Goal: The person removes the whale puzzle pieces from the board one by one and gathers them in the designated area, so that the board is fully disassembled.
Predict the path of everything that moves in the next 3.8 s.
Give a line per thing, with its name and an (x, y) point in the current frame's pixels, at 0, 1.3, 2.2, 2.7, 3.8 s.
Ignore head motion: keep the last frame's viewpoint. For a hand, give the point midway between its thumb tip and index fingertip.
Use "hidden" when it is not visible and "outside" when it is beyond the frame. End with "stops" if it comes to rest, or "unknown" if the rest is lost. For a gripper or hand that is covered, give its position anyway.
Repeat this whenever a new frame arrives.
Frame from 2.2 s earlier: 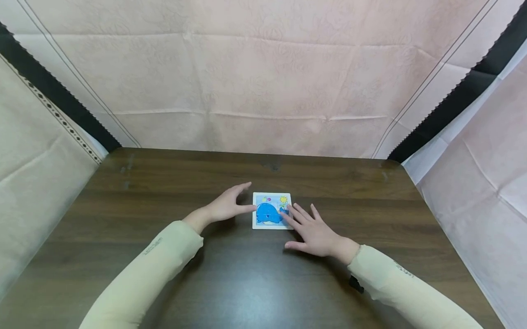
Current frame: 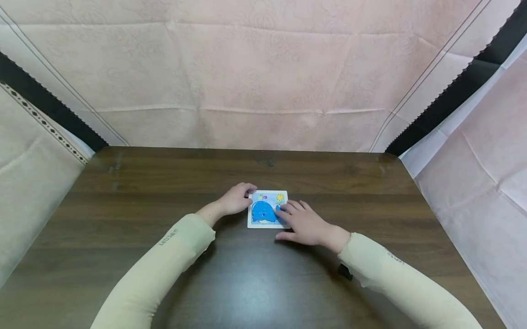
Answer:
right hand: (272, 225) (265, 212) (265, 211) (275, 207) (276, 207)

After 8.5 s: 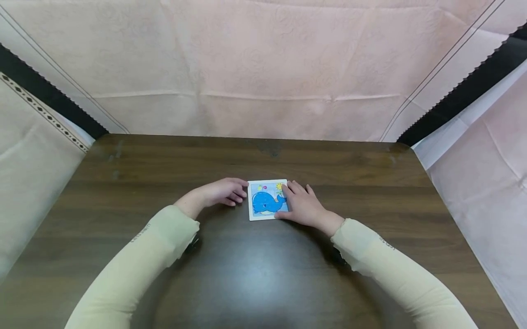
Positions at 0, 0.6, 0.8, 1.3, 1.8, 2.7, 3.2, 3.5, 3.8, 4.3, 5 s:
left hand: (244, 188) (249, 190) (251, 190) (251, 191) (252, 189) (261, 208) (262, 216) (263, 229) (264, 233) unknown

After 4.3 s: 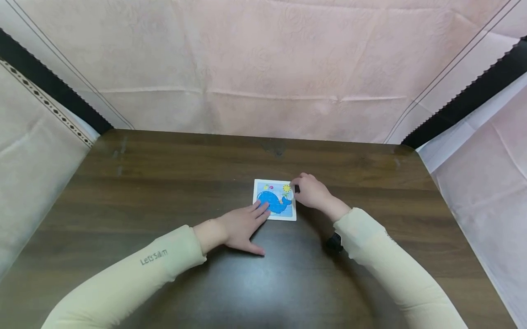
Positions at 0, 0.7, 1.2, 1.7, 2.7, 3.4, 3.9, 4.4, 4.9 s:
right hand: (290, 190) (290, 187) (291, 186) (289, 185) (288, 185) (286, 186) (282, 195) (280, 231) (278, 230)

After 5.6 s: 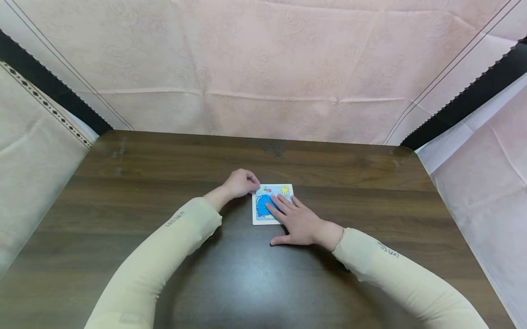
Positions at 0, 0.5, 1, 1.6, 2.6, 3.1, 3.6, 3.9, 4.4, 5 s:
light blue corner puzzle piece: (262, 192) (262, 191) (261, 191) (248, 170) (199, 179) (195, 184) stops
left hand: (258, 186) (258, 185) (258, 186) (243, 166) (195, 174) (190, 177) (221, 173) (245, 180) (259, 186) (263, 187)

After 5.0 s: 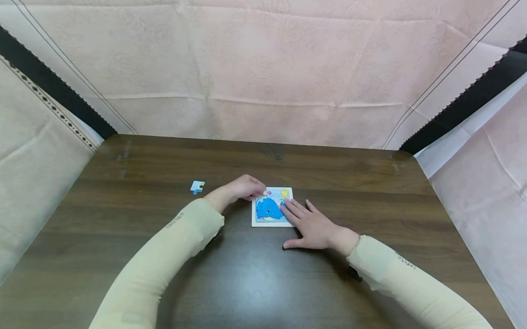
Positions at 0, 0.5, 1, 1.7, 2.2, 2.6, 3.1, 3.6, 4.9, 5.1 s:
light blue puzzle piece with pink spot: (273, 193) (273, 192) (274, 191) (264, 179) (239, 174) (225, 180) (219, 188) stops
left hand: (264, 189) (268, 191) (268, 191) (258, 176) (233, 171) (220, 177) (214, 185) (216, 183) (271, 187) (274, 188)

